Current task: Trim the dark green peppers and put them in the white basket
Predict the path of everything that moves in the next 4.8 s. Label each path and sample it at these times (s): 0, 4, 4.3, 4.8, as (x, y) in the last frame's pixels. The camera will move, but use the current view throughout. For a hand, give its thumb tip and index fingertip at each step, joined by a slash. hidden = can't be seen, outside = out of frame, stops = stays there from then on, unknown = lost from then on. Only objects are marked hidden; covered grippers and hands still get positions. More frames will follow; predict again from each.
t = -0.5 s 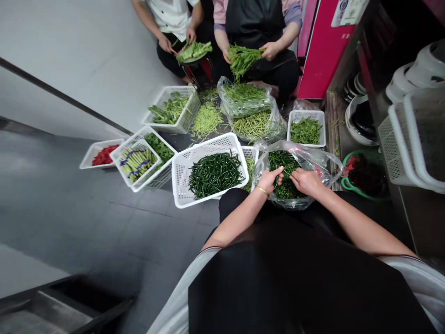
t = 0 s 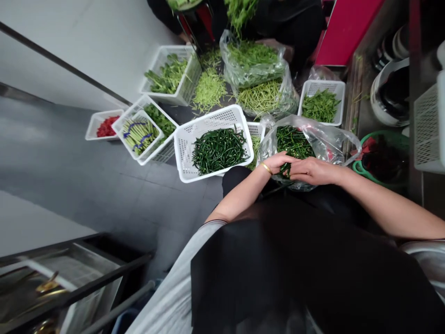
handful of dark green peppers: (286, 169) (252, 166) stops
left hand: (299, 158)/(294, 162) (260, 165)/(258, 168) stops

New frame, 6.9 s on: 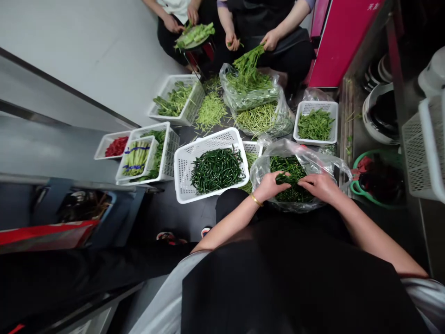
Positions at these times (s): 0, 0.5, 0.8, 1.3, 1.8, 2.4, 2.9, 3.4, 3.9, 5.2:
handful of dark green peppers: (282, 179) (281, 191) (261, 151) (268, 161) (286, 163) (265, 188) (270, 183) (263, 183) (259, 180) (270, 190)
left hand: (289, 185)/(287, 179) (294, 184)/(287, 187) (270, 143)/(266, 145) (281, 156)/(275, 158) (294, 168)/(287, 164) (275, 194)/(273, 190) (279, 193)/(276, 194) (275, 188)/(270, 189) (271, 176)/(268, 176) (279, 181)/(279, 183)
right hand: (299, 181)/(296, 184) (292, 179)/(291, 178) (285, 160)/(288, 160) (286, 161)/(287, 162) (285, 163)/(288, 164) (277, 185)/(282, 188) unknown

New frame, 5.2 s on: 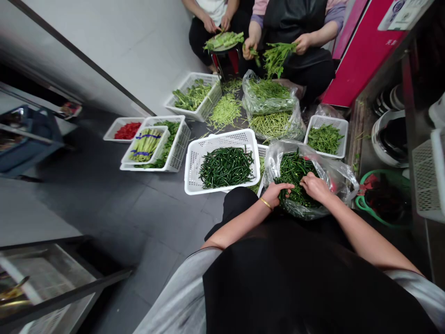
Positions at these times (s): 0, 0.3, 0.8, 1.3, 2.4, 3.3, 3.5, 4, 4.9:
handful of dark green peppers: (283, 192) (289, 181) (279, 180) (279, 183) (288, 189) (278, 182) (279, 175) (276, 184) (282, 179)
left hand: (293, 185)/(292, 187) (302, 181)/(294, 177) (292, 181)/(288, 178) (293, 184)/(291, 179) (301, 189)/(298, 187) (290, 183)/(289, 181) (292, 180)/(292, 175) (290, 185)/(288, 179) (290, 186)/(286, 179)
right hand: (300, 184)/(301, 185) (300, 186)/(300, 193) (296, 179)/(298, 181) (301, 172)/(298, 170) (301, 177)/(301, 182) (292, 167)/(293, 169) (298, 167)/(300, 171) (295, 173)/(296, 174) (303, 186)/(299, 191)

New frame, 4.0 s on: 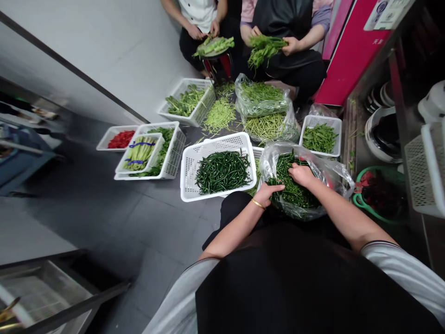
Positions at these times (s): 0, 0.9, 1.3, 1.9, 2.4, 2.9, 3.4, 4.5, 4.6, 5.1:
handful of dark green peppers: (273, 186) (278, 181) (214, 166) hidden hidden hidden hidden hidden hidden hidden
handful of dark green peppers: hidden hidden hidden (291, 195) (297, 193) (293, 174) (281, 182) (277, 181) (278, 176) (276, 185)
right hand: (291, 174)/(293, 175) (299, 187)/(296, 192) (284, 163)/(290, 164) (294, 192)/(297, 194) (295, 173)/(297, 182) (301, 168)/(304, 172) (298, 173)/(301, 176) (296, 163)/(298, 165) (295, 165)/(297, 169) (291, 174)/(291, 174)

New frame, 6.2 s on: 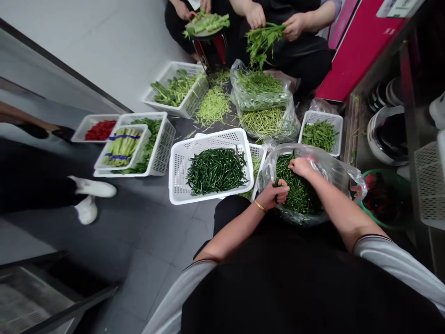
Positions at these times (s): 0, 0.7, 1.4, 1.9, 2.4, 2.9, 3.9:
left hand: (290, 187)/(286, 188) (286, 183)/(284, 183) (289, 179)/(288, 184) (297, 191)/(295, 187) (296, 193)/(292, 194) (294, 191)/(291, 192) (292, 186)/(290, 187)
right hand: (290, 165)/(292, 167) (294, 170)/(295, 171) (296, 161)/(299, 163) (293, 185)/(292, 187) (294, 183)/(293, 185) (299, 181)/(301, 184) (293, 194)/(290, 195)

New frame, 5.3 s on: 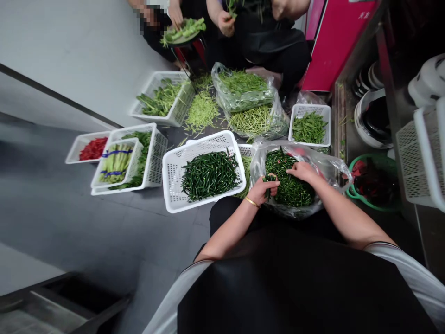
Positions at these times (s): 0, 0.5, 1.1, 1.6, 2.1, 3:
handful of dark green peppers: (269, 186) (281, 169) (273, 172) (275, 193) (265, 191) (260, 176)
left hand: (281, 184)/(275, 182) (292, 174)/(287, 168) (288, 177)/(280, 172) (283, 183)/(281, 183) (271, 177)/(270, 179) (267, 163)/(267, 166)
right hand: (288, 170)/(294, 172) (294, 165)/(296, 171) (290, 167)/(293, 170) (281, 201)/(286, 207) (289, 171)/(290, 170) (284, 170)/(288, 171)

